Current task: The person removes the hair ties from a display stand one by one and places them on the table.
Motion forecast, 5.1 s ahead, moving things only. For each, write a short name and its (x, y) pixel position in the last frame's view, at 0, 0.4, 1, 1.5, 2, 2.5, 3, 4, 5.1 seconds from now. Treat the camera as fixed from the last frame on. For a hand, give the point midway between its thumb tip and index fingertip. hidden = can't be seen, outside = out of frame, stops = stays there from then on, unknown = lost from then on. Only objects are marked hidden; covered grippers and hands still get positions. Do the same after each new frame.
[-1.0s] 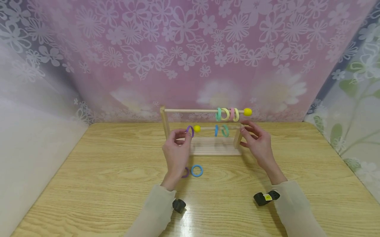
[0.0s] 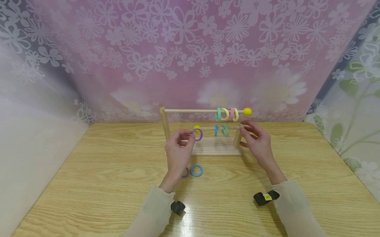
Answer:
purple hair tie: (197, 134) (201, 138) (204, 141) (208, 148) (212, 149) (212, 153) (213, 157) (212, 163) (213, 165)
left hand: (199, 134) (203, 137) (206, 140) (210, 146) (214, 147) (214, 150) (215, 154) (217, 159) (216, 158)

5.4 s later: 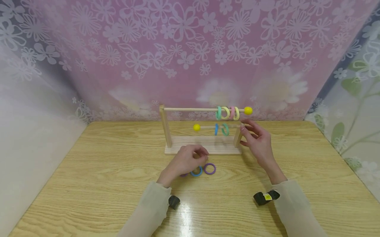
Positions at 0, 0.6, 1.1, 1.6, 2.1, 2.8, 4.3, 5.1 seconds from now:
left hand: (213, 157) (214, 145) (215, 139) (219, 136) (222, 135) (223, 133) (222, 133) (218, 133)

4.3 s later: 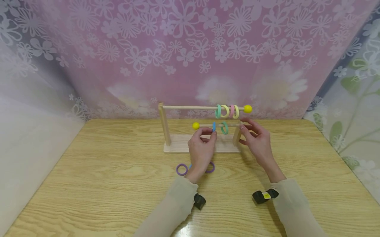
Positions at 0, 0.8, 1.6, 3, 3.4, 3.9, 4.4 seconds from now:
blue hair tie: (214, 128) (210, 127) (205, 127) (197, 126) (194, 126) (189, 128) (188, 131)
left hand: (220, 131) (216, 131) (212, 130) (204, 130) (201, 130) (194, 131) (191, 132)

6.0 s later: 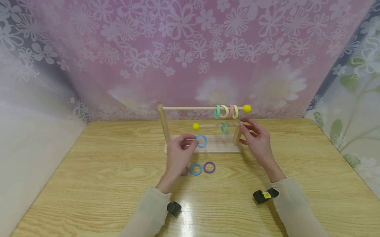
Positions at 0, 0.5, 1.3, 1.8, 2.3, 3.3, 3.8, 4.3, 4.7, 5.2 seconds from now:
blue hair tie: (201, 141) (210, 146) (220, 155) (222, 160) (222, 163) (222, 167) stops
left hand: (203, 140) (212, 144) (222, 151) (224, 156) (226, 160) (226, 161) (225, 159) (224, 149) (223, 144) (226, 138)

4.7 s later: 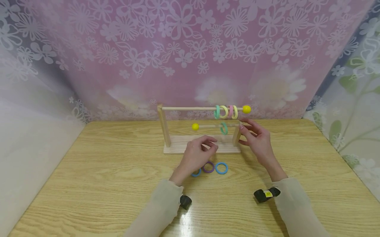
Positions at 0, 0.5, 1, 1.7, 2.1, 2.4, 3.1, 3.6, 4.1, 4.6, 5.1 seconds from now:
mint green hair tie: (224, 128) (224, 128) (224, 128) (224, 128) (225, 128) (225, 128) (225, 128) (222, 128) (218, 127) (215, 126) (210, 126)
left hand: (223, 144) (225, 139) (226, 135) (231, 132) (233, 131) (234, 131) (234, 131) (230, 131) (227, 131) (224, 131) (218, 131)

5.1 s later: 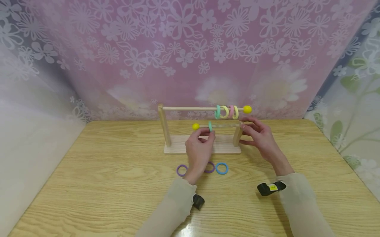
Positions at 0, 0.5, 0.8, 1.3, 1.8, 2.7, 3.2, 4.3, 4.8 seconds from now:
mint green hair tie: (210, 126) (206, 127) (204, 127) (202, 127) (198, 127) (192, 127) (187, 129) (188, 135) (194, 138)
left hand: (219, 131) (215, 131) (213, 132) (211, 131) (207, 132) (200, 131) (192, 132) (191, 137) (197, 139)

